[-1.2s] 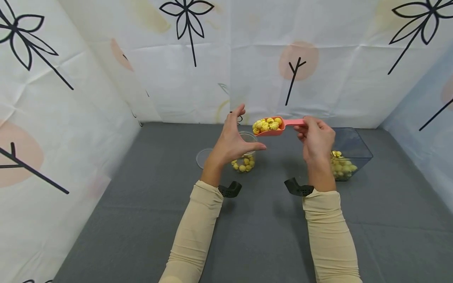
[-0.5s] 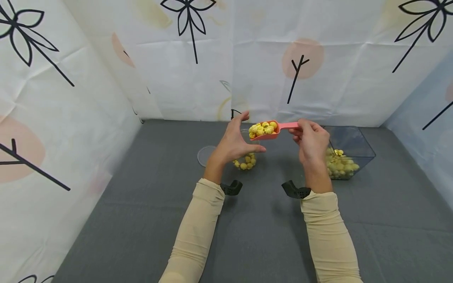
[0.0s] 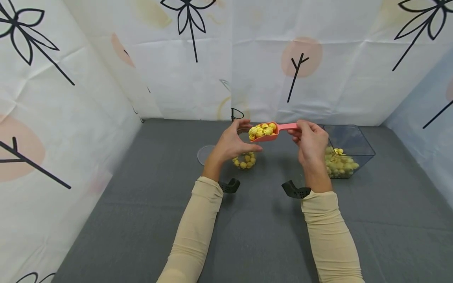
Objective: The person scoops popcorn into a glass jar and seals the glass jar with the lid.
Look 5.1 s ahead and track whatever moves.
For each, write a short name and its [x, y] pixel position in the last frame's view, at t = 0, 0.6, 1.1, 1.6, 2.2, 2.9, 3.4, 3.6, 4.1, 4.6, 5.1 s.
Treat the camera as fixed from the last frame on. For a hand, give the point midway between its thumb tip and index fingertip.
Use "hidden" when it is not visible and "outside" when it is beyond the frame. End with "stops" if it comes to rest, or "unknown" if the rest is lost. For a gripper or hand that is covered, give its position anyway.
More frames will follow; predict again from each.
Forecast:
pink plastic scoop: [273, 130] [269, 131] [269, 129] [268, 129] [272, 126] [301, 118] [328, 117] [339, 119] [366, 122] [362, 132] [354, 138]
left hand: [255, 134] [256, 136] [256, 136] [256, 136] [257, 136] [264, 128] [288, 124] [300, 126] [319, 126] [330, 133] [339, 137]
right hand: [296, 120] [294, 119] [292, 114] [288, 113] [298, 111] [332, 106] [366, 106] [380, 107] [411, 115] [396, 119] [378, 122]

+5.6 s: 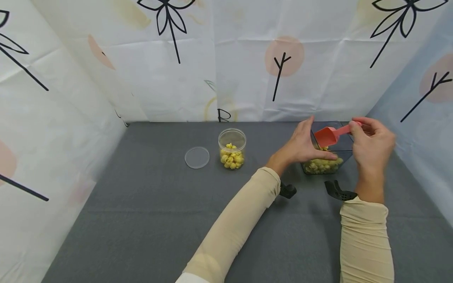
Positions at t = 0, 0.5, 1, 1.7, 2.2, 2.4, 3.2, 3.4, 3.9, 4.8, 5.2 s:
pink plastic scoop: [333, 134] [331, 136] [326, 140] [327, 141] [326, 142] [328, 142] [332, 140] [333, 140] [336, 143] [339, 142] [342, 142]
right hand: [354, 118] [347, 121] [337, 126] [342, 124] [343, 125] [346, 124] [354, 124] [357, 125] [357, 127] [363, 130] [368, 131]

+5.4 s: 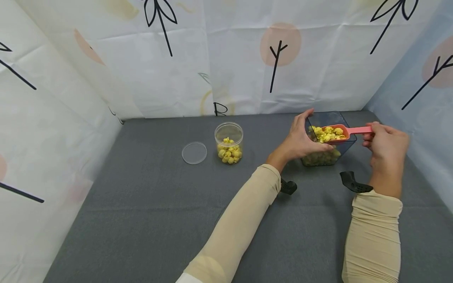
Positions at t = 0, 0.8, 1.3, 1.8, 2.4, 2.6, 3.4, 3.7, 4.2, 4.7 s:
pink plastic scoop: [343, 133] [350, 130] [351, 129] [346, 126] [338, 122] [332, 118] [309, 113] [299, 113] [275, 116] [262, 118]
left hand: [323, 127] [324, 127] [324, 126] [318, 125] [312, 118] [308, 115] [291, 107] [278, 107] [254, 106] [236, 111]
right hand: [370, 122] [380, 120] [382, 119] [378, 117] [369, 110] [364, 108] [337, 100] [325, 100] [299, 101] [285, 104]

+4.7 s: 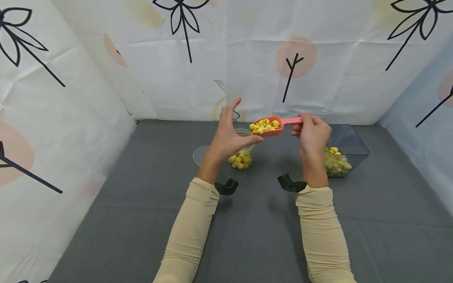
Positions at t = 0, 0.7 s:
left hand: [252, 117] [248, 127]

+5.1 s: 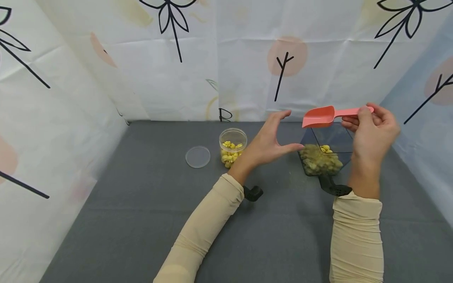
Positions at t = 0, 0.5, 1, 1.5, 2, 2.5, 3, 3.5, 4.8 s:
pink plastic scoop: [330, 116] [345, 121] [342, 134] [339, 139] [335, 141] [333, 143] [331, 145] [332, 143] [345, 143]
left hand: [297, 128] [315, 130] [324, 136] stops
right hand: [366, 104] [382, 108] [367, 115] [351, 120] [347, 122] [345, 125] [342, 127] [350, 124] [370, 134]

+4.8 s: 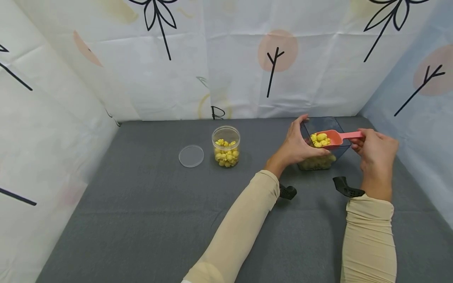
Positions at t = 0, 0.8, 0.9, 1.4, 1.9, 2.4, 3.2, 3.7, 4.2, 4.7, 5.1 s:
pink plastic scoop: [337, 138] [343, 132] [343, 132] [344, 130] [340, 128] [337, 124] [315, 115] [295, 110] [277, 110] [265, 116] [260, 120]
left hand: [319, 132] [320, 132] [320, 132] [320, 132] [318, 131] [313, 124] [298, 117] [279, 112] [250, 109] [236, 118] [235, 125]
right hand: [361, 128] [372, 125] [372, 125] [372, 126] [368, 123] [366, 117] [343, 107] [322, 101] [304, 101] [290, 106] [283, 109]

